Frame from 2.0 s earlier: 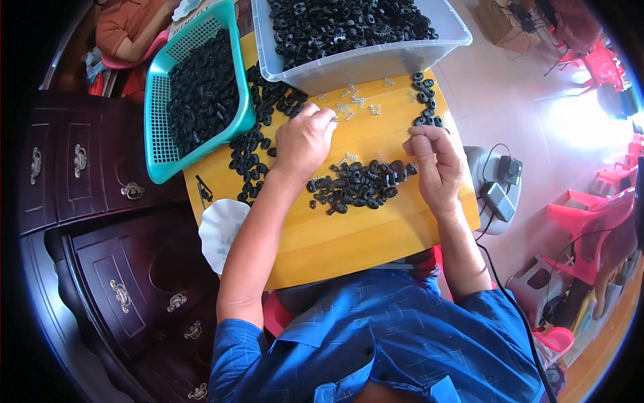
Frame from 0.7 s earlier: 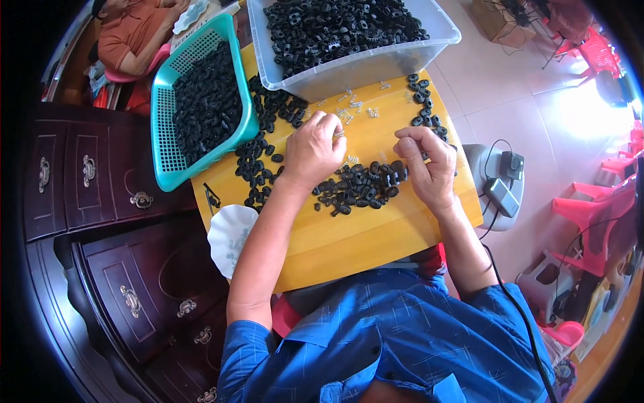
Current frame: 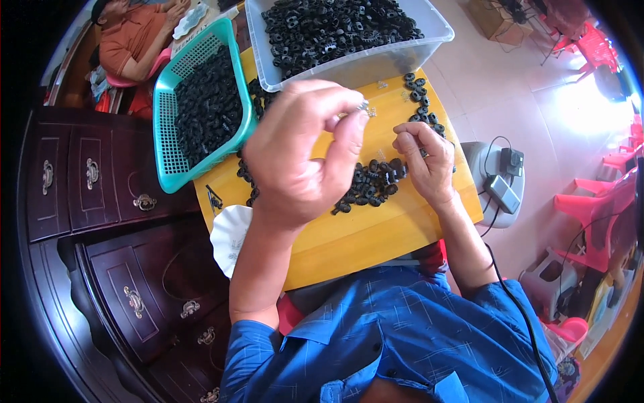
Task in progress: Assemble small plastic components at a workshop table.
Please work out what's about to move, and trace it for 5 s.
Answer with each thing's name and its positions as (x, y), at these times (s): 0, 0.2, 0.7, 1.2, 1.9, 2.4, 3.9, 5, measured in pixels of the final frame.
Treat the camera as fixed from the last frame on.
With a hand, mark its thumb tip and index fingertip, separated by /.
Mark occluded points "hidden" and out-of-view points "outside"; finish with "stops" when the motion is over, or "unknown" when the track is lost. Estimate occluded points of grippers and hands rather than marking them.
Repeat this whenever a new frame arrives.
tangled clump of metal springs: (364, 106) (362, 122) hidden hidden hidden hidden hidden hidden
small metal spring: hidden hidden hidden hidden (368, 196) hidden (359, 239) (370, 251)
small metal spring: hidden hidden hidden hidden hidden hidden (366, 255) (377, 269)
left hand: (357, 111)/(357, 103) (349, 138)/(350, 127) (346, 130)/(348, 117) (364, 111)/(360, 110) (362, 201)/(363, 192) (379, 253)/(389, 248) (356, 241)/(357, 239) (366, 261)/(367, 260)
right hand: (402, 134)/(399, 131) (401, 135)/(398, 132) (397, 136)/(396, 134) (398, 136)/(398, 133) (375, 188)/(376, 206) (389, 237)/(383, 235) (367, 246)/(367, 244) (372, 244)/(370, 246)

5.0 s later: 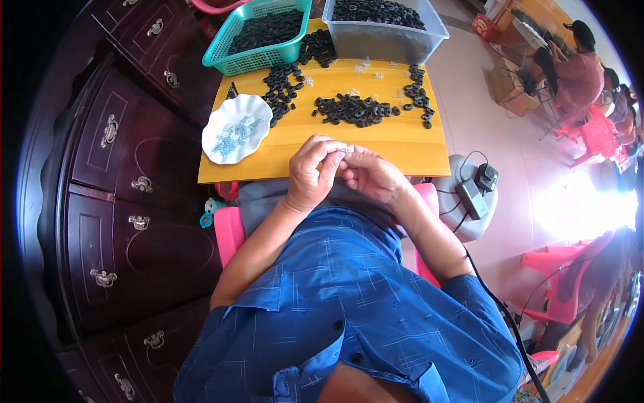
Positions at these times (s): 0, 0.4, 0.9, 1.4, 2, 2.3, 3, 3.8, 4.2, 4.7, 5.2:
small metal spring: (346, 150) (341, 147) (341, 146) (339, 146) (334, 142) (330, 142) (336, 147) (345, 153) (348, 160) stops
small metal spring: (350, 150) (346, 148) (347, 147) hidden hidden hidden hidden (395, 122) stops
left hand: (341, 151)/(342, 148) (337, 148)/(337, 147) (337, 148)/(335, 147) (337, 148)/(335, 148) (329, 146)/(328, 149) (325, 146)/(325, 150) unknown
right hand: (349, 153)/(346, 155) (341, 158)/(338, 157) (340, 158)/(338, 161) (342, 161)/(345, 162) (402, 123)/(406, 124) (402, 119)/(406, 120) (383, 125)/(382, 119) (375, 152)/(371, 156) (364, 160)/(362, 166) (360, 162)/(354, 157) (369, 150)/(364, 148)

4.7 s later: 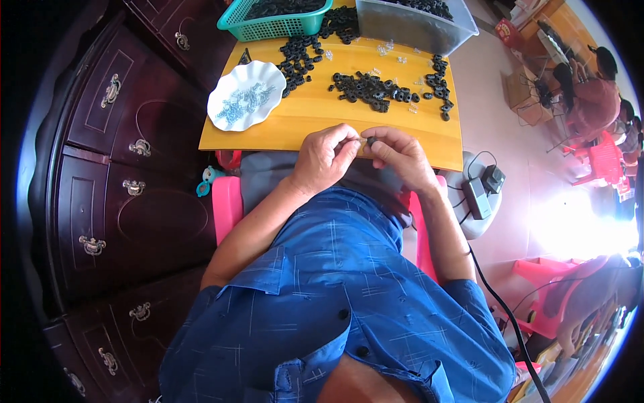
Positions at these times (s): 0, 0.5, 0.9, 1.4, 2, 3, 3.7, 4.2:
black oval plastic housing: (371, 141) (379, 135) (370, 139) (366, 146) (383, 131) (377, 132) (372, 139) (370, 144)
small black plastic plunger: hidden hidden hidden hidden (339, 95) (360, 132) (366, 139) (366, 145)
left hand: (356, 143)/(354, 143) (358, 143)/(354, 144) (358, 144)/(354, 144) (360, 150)/(354, 147) (342, 100)/(338, 93) (358, 132)/(360, 129) (362, 137)/(361, 134) (365, 143)/(362, 142)
right hand: (373, 144)/(367, 138) (384, 133)/(378, 130) (377, 137)/(372, 134) (372, 145)/(369, 141) (388, 130)/(382, 127) (384, 131)/(377, 127) (378, 137)/(370, 137) (376, 142)/(369, 139)

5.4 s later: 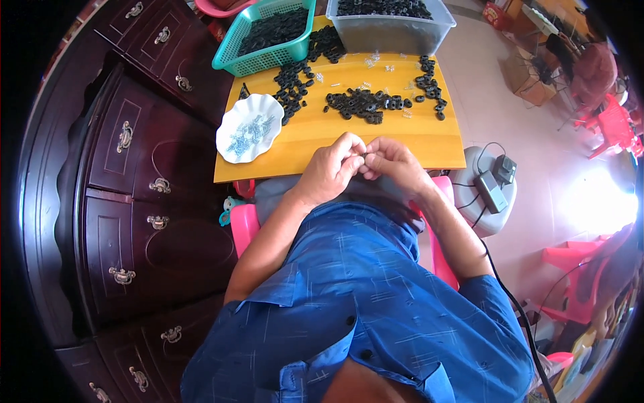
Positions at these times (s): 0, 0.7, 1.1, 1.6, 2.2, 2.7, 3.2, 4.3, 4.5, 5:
black oval plastic housing: (364, 155) (367, 147) (368, 142) (367, 146) (365, 145) hidden hidden hidden hidden hidden
left hand: (362, 158)/(361, 152) (358, 159)/(357, 148) (372, 158)/(367, 131) (366, 152)/(368, 133) (367, 154)/(366, 137) (308, 81)/(305, 72) (357, 129)/(361, 113) (345, 138)/(341, 142) (334, 140)/(337, 146) (321, 141)/(327, 139)
right hand: (369, 154)/(365, 154) (365, 158)/(361, 156) (377, 143)/(366, 144) (376, 142)/(369, 145) (375, 142)/(367, 148) (379, 141)/(374, 148) (382, 140)/(377, 145) (408, 116)/(409, 112) (409, 116)/(411, 114) (381, 134)/(383, 132)

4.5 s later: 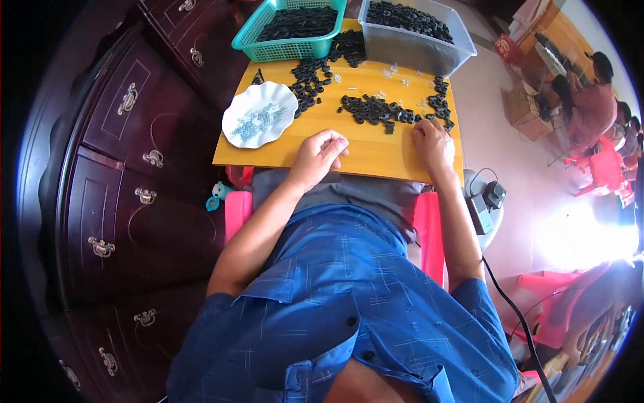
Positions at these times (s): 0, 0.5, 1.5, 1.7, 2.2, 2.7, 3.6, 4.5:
black oval plastic housing: hidden (337, 145) (351, 157) (351, 160) (353, 162) (350, 158) (345, 155) (348, 152)
left hand: (344, 141)/(344, 147) (331, 140)/(337, 139) (344, 155)/(348, 153) (346, 158)/(349, 156) (348, 159)/(350, 158) (345, 158)/(348, 156) (339, 153)/(342, 153) (346, 153)/(345, 152)
right hand: (416, 130)/(418, 129) (389, 143)/(391, 141) (362, 159)/(363, 158) (360, 161)/(361, 160) (358, 163)/(361, 162) (387, 136)/(387, 136) (394, 136)/(397, 133) (409, 133)/(408, 128)

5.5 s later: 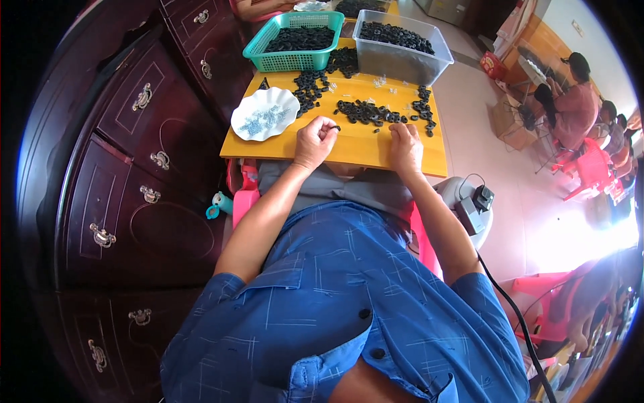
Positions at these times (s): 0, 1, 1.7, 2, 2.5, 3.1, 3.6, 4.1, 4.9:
black oval plastic housing: (336, 128) (339, 128) (348, 161) (353, 166) (358, 168) (356, 170) (355, 168) (355, 166) (360, 163)
small black plastic plunger: hidden hidden hidden (380, 158) (364, 168) (359, 170) hidden hidden hidden
left hand: (335, 129)/(333, 127) (337, 129)/(334, 128) (344, 162)/(345, 160) (349, 166)/(350, 164) (354, 168)/(354, 166) (353, 171)/(353, 168) (353, 171)/(351, 170) (353, 174)/(356, 157) (365, 171)/(363, 159)
right hand: (395, 131)/(393, 130) (396, 130)/(394, 129) (392, 148)/(387, 145) (385, 153)/(378, 152) (371, 166)/(365, 165) (362, 171)/(361, 171) (360, 172)/(358, 174) (359, 171)/(353, 174) (369, 160)/(362, 163)

